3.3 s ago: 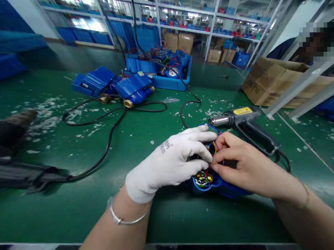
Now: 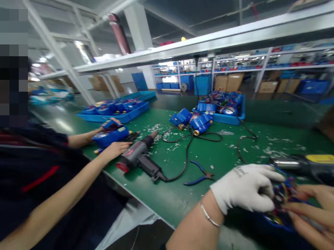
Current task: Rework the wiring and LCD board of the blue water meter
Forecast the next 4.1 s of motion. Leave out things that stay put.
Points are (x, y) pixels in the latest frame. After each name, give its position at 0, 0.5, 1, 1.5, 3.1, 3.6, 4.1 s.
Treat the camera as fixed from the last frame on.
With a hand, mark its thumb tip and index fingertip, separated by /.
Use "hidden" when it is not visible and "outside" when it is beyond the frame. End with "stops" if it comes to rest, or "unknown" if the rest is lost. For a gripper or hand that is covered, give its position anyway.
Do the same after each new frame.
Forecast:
blue water meter: (290, 208) (312, 221) (317, 227) (299, 218) (312, 216) (313, 216) hidden
blue LCD board module: hidden (282, 176) (290, 179) (290, 179) (290, 179) (292, 176) hidden
blue-handled cutting pliers: (201, 175) (201, 175) (201, 175) (201, 175) hidden hidden outside
left hand: (276, 208)/(275, 205) (265, 195)/(271, 195) (267, 197)/(274, 185) (228, 176)/(221, 159) (255, 197)/(234, 165) (276, 187)/(247, 146) unknown
right hand: (285, 208)/(279, 205) outside outside (316, 241)/(310, 201) unknown

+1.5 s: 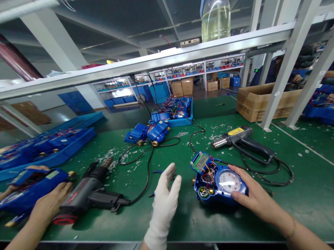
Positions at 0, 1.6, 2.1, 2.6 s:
blue-handled cutting pliers: (157, 181) hidden hidden (261, 200)
left hand: (178, 178)/(173, 166) (193, 185)/(178, 168) (205, 170)/(185, 149) unknown

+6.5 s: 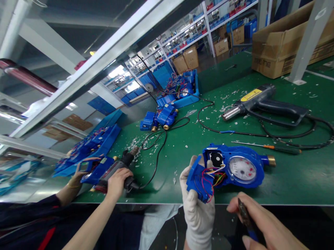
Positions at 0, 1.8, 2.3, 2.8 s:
blue-handled cutting pliers: (248, 222) (251, 170) (184, 147) (179, 155)
left hand: (192, 189)/(189, 169) (189, 176)/(193, 166) stops
right hand: (241, 234)/(227, 211) (231, 142)/(218, 144) (168, 142)/(173, 137) (172, 145)/(174, 141)

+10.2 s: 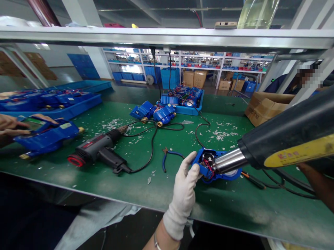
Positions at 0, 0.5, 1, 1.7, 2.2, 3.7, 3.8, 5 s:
blue LCD board module: (201, 169) (202, 167) (199, 171) (200, 174) (203, 171) (201, 172) (201, 172) (202, 179)
black heat gun with yellow label: hidden hidden (256, 123) (234, 135) stops
left hand: (194, 164)/(193, 154) (194, 164)/(193, 153) (191, 170)/(189, 157) (194, 179)/(189, 162) (199, 175)/(196, 158) (199, 179)/(188, 160) (197, 178)/(188, 161) (208, 196)/(189, 168)

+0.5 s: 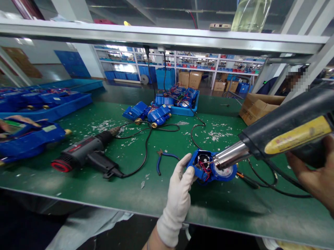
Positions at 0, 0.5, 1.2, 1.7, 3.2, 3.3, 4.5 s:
blue LCD board module: (197, 170) (195, 174) (195, 177) (198, 174) (196, 175) (196, 175) (198, 182)
black heat gun with yellow label: hidden (250, 124) (230, 137) stops
left hand: (190, 167)/(189, 156) (186, 173)/(184, 160) (189, 182)/(185, 165) (194, 178)/(192, 161) (194, 183)/(184, 163) (193, 182)/(183, 164) (203, 200)/(184, 172)

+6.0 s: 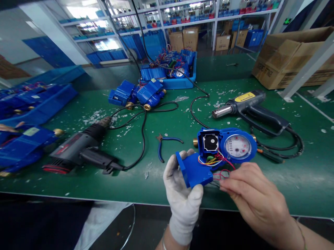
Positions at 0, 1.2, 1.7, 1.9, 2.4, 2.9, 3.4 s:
blue LCD board module: (194, 169) (213, 194) (211, 192) (206, 186) (204, 184) (204, 179) (201, 177)
blue-handled cutting pliers: (165, 144) (165, 144) (160, 148) (156, 147) (152, 138) (152, 137) (277, 184)
left hand: (200, 187)/(175, 161) (218, 210)/(202, 180) (215, 204)/(200, 182) (212, 199)/(195, 179) (214, 197)/(197, 178) (211, 195)/(194, 176) (212, 190)/(193, 170)
right hand: (227, 188)/(222, 189) (181, 159)/(171, 149) (158, 155)/(164, 146) (154, 150)/(162, 146) (155, 144)/(158, 134) (148, 133)/(154, 126) (288, 176)/(278, 173)

